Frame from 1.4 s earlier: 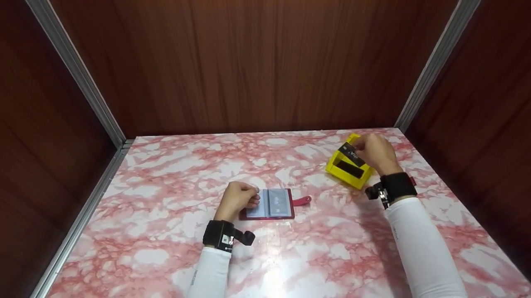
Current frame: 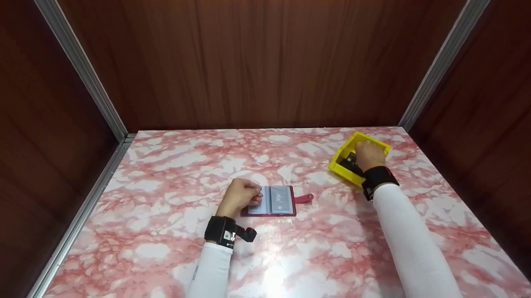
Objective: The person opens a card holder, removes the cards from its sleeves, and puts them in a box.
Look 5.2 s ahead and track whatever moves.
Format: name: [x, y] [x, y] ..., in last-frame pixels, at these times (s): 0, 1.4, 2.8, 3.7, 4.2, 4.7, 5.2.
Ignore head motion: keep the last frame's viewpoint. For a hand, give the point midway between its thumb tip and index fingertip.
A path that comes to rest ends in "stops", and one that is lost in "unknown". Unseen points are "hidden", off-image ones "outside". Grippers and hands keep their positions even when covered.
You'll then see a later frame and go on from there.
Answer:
right hand: [363, 150] [289, 196] [288, 198] [286, 192] stops

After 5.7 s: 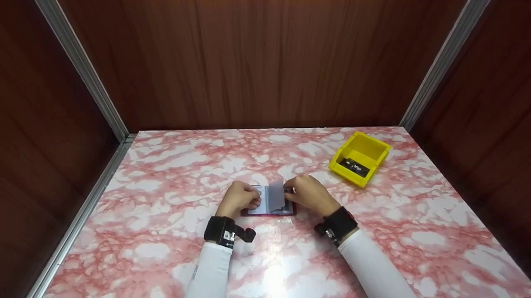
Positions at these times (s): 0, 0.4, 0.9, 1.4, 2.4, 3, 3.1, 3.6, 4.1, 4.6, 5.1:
left hand: [264, 193] [263, 192] [258, 190] [248, 187] [253, 188] [270, 193] stops
right hand: [288, 190] [288, 190] [283, 187] [266, 190] [262, 200] [291, 197] stops

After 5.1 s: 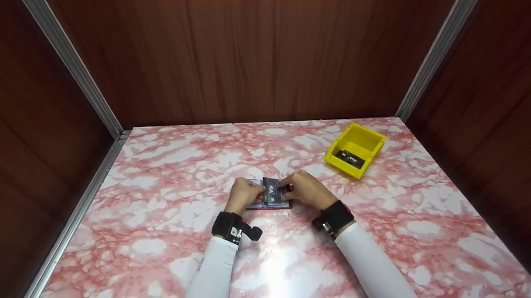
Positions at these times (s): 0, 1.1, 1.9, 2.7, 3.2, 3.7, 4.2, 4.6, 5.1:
black VIP card: [271, 190] [269, 190] [268, 191] [266, 191] [263, 189] [260, 185] [259, 181] [261, 179] [265, 176]
left hand: [268, 187] [268, 187] [267, 188] [266, 187] [263, 185] [259, 181] [259, 178] [260, 177] [263, 175]
right hand: [283, 191] [282, 191] [281, 193] [281, 194] [281, 194] [281, 194] [281, 194] [283, 193] [282, 173]

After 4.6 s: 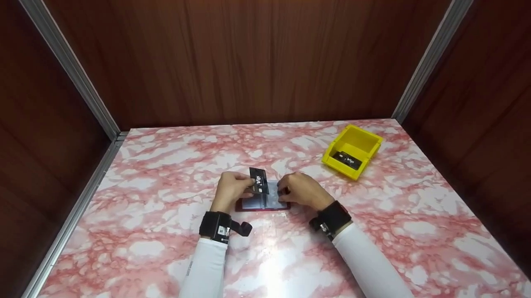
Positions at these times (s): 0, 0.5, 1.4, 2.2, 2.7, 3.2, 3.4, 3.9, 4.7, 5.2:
black VIP card: [259, 180] [263, 178] [270, 174] [306, 151] [356, 141] [350, 151] [349, 152] [344, 153] [338, 151] [348, 158]
left hand: [258, 178] [261, 176] [270, 177] [264, 177] [261, 176] [260, 177] [260, 176] [261, 176] [260, 176] [257, 178]
right hand: [281, 194] [280, 174] [280, 171] [318, 149] [366, 136] [362, 140] [360, 140] [357, 142] [344, 142] [294, 181]

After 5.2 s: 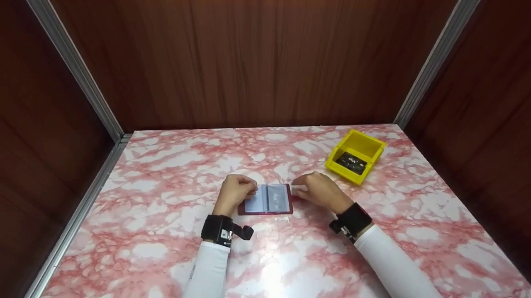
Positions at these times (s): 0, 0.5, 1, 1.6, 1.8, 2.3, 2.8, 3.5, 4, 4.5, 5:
left hand: [260, 182] [261, 191] [260, 191] [259, 192] [260, 192] [257, 188] [250, 185] [248, 184] [256, 183] [271, 192] [268, 193]
right hand: [296, 185] [289, 197] [288, 198] [282, 199] [284, 198] [282, 190] [271, 187] [260, 198] [285, 189] [287, 196] [285, 197]

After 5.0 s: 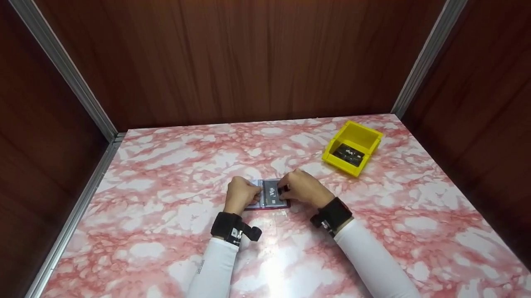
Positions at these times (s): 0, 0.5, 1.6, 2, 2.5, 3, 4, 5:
black VIP card: [272, 192] [272, 193] [267, 192] [265, 191] [265, 190] [260, 188] [255, 181] [269, 175]
left hand: [265, 188] [264, 188] [264, 187] [263, 184] [266, 183] [260, 181] [255, 176] [269, 172]
right hand: [282, 192] [280, 190] [278, 191] [278, 193] [279, 194] [278, 193] [280, 192] [280, 168]

